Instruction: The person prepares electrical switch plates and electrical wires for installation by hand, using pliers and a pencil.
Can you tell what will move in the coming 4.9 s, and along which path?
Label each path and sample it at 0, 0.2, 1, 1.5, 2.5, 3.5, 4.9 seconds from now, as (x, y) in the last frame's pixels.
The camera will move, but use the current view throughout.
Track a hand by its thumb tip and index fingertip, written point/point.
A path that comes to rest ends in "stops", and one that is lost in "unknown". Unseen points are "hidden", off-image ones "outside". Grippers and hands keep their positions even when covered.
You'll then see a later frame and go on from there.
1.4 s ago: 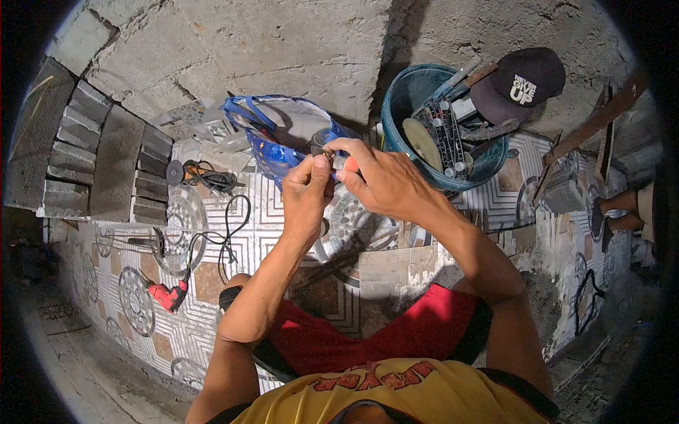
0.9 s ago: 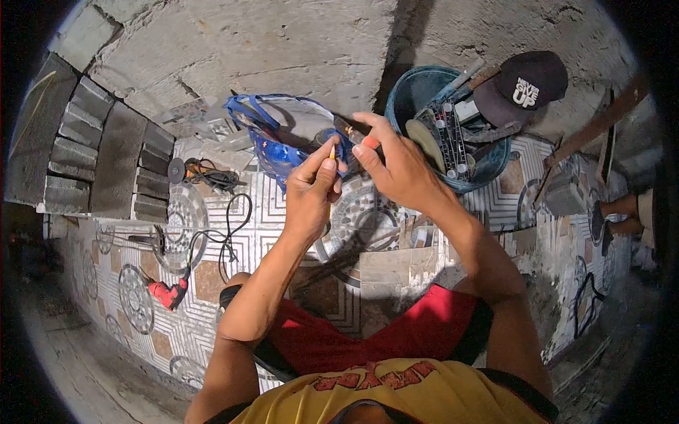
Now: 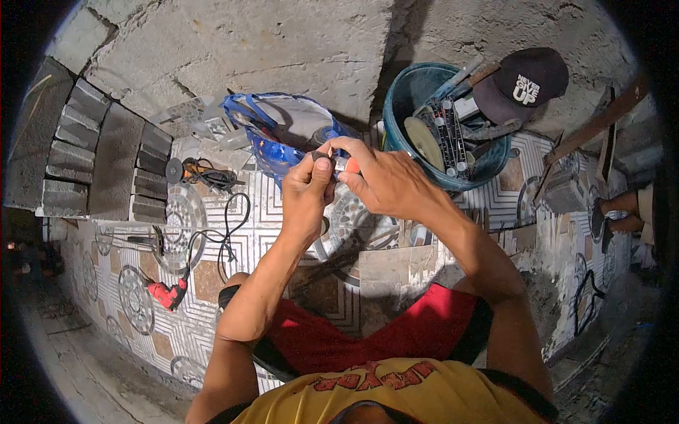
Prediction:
yellow pencil: (328, 167) (328, 167) (327, 153) (330, 156) (326, 164) stops
utility knife with orange trim: (350, 165) (350, 163) (357, 148) (349, 163) (348, 162) (349, 162) (355, 158)
left hand: (322, 155)/(337, 164) (324, 155)/(339, 161) (322, 154)/(333, 145) (325, 156)/(336, 142) (322, 155)/(336, 164) (324, 154)/(337, 163) (323, 152)/(334, 139)
right hand: (350, 176)/(340, 144) (350, 174)/(340, 143) (351, 156)/(350, 128) (348, 173)/(340, 141) (346, 171)/(340, 141) (347, 171)/(340, 143) (353, 164)/(347, 133)

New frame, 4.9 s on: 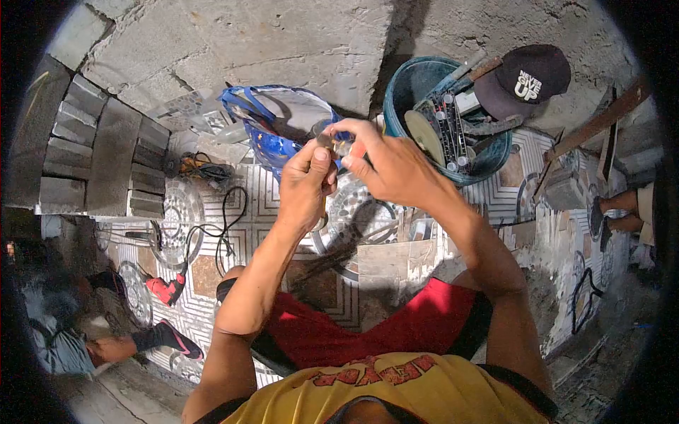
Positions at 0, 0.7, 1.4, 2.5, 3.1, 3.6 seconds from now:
yellow pencil: (327, 161) (329, 163) (325, 160) (303, 148) hidden hidden
utility knife with orange trim: (355, 151) (350, 155) (347, 153) (365, 121) hidden hidden
left hand: (322, 145)/(334, 132) (323, 145)/(338, 135) (324, 144)/(335, 159) (302, 146)/(311, 138) unknown
right hand: (353, 157)/(347, 125) (348, 163)/(339, 136) (346, 162)/(339, 136) (361, 135)/(357, 108) unknown

